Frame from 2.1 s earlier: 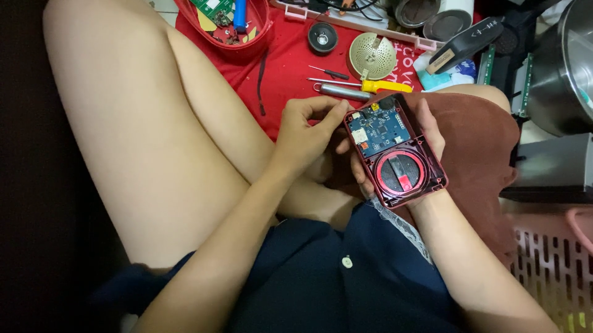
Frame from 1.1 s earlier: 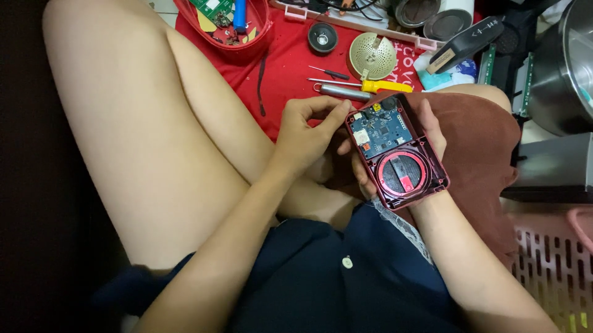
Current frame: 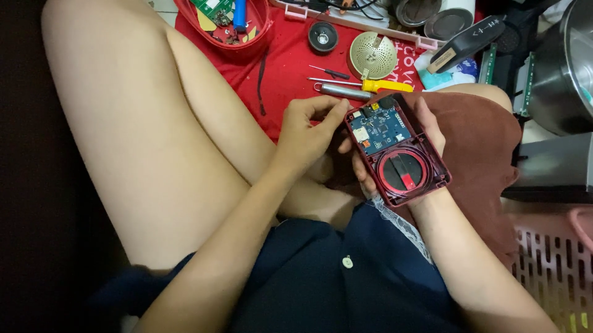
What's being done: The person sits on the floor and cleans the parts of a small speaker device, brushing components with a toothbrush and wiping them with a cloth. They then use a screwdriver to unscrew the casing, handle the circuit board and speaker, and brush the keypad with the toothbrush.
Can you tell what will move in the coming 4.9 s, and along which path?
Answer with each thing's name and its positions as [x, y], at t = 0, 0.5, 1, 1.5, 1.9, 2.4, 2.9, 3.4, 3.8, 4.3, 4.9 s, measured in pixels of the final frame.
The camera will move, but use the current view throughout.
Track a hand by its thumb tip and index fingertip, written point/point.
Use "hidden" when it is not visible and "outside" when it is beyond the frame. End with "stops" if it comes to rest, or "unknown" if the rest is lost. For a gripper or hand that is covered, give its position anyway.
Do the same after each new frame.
red speaker casing: [397, 151] [394, 148] [375, 156] [363, 162] [369, 156] [373, 158] [373, 162] [363, 133] [365, 130] [368, 134] [369, 134]
blue circuit board: [380, 129] [376, 125] [363, 134] [357, 145] [362, 139] [362, 139] [361, 142] [349, 121] [358, 126] [359, 137] [357, 152]
left hand: [344, 104]/[351, 115] [340, 103]/[348, 111] [361, 111]/[355, 107] [358, 117]/[354, 113] [366, 122]/[361, 107] [359, 121]/[361, 106] [364, 121]/[364, 111] [338, 100]/[347, 85] [342, 115]/[340, 99] [345, 115]/[341, 104] [334, 102]/[341, 104]
right hand: [423, 98]/[351, 119] [423, 88]/[344, 139] [396, 101]/[339, 119] [372, 120]/[340, 128] [384, 114]/[342, 135] [383, 117]/[341, 130] [386, 121]/[342, 137] [411, 112]/[375, 105] [344, 146]/[368, 105] [350, 161]/[375, 104] [362, 169]/[368, 138]

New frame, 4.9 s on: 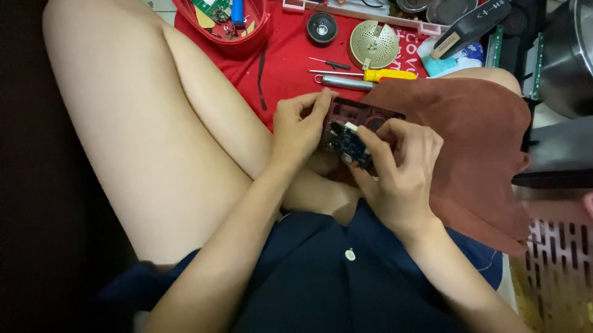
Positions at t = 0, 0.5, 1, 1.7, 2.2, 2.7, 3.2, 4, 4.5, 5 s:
red speaker casing: [363, 126] [357, 128] [357, 113] [342, 89] [342, 87] [314, 67] [320, 88] stops
blue circuit board: [349, 144] [338, 155] [335, 161] [350, 156] [352, 155] [359, 140] [380, 120] [376, 124] stops
left hand: [326, 95]/[334, 97] [326, 95]/[327, 106] [308, 87]/[316, 96] [291, 75]/[304, 79] [291, 72]/[302, 78] [277, 44]/[282, 63] [305, 82]/[305, 75] [340, 117]/[344, 117] [346, 110]/[352, 116] [355, 125]/[355, 118]
right hand: [357, 161]/[359, 129] [355, 166]/[347, 148] [351, 170]/[343, 155] [367, 161]/[353, 154] [373, 161]/[354, 152] [383, 145]/[370, 133] [372, 149]/[394, 103] [368, 154]/[391, 104] stops

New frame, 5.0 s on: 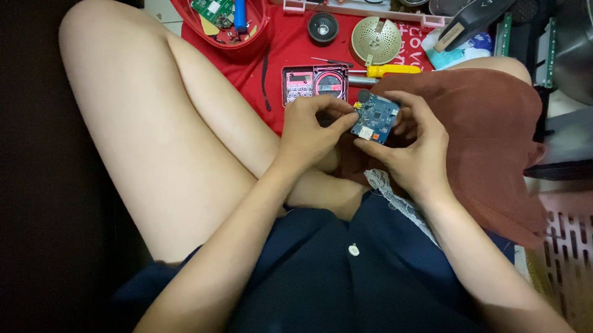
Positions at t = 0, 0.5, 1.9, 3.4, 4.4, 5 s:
blue circuit board: [374, 117] [371, 120] [394, 97] [383, 131] stops
left hand: [352, 119]/[351, 112] [354, 118]/[351, 111] [288, 119]/[297, 111] [494, 129]/[506, 108] [511, 134]/[535, 96] [513, 138]/[539, 100]
right hand: [362, 146]/[386, 94] [391, 109]/[390, 103] [413, 106]/[414, 90] [494, 136]/[514, 121] outside outside

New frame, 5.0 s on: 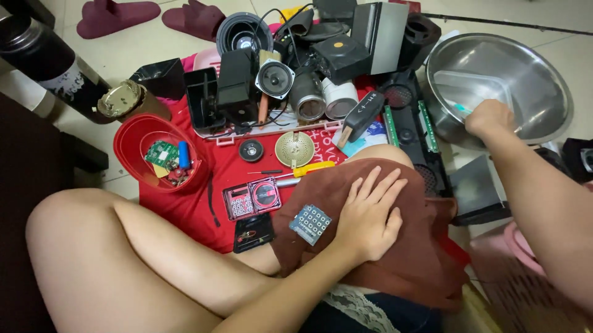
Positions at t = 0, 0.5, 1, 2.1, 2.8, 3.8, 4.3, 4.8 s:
white and teal toothbrush: [461, 108] [439, 114] [407, 123] [332, 227] [343, 212] [371, 208] [364, 213] [339, 236]
left hand: [396, 214]/[401, 180] [399, 218]/[404, 186] [235, 239]/[236, 225] [272, 256]/[273, 254] [273, 256]/[274, 256] [273, 257]/[271, 259] stops
right hand: [479, 121]/[484, 122] [515, 113]/[524, 124] [442, 136]/[438, 131] [354, 196]/[353, 199] [367, 183]/[368, 187] [394, 181]/[397, 182] [392, 191]/[396, 187] [360, 207]/[362, 211]

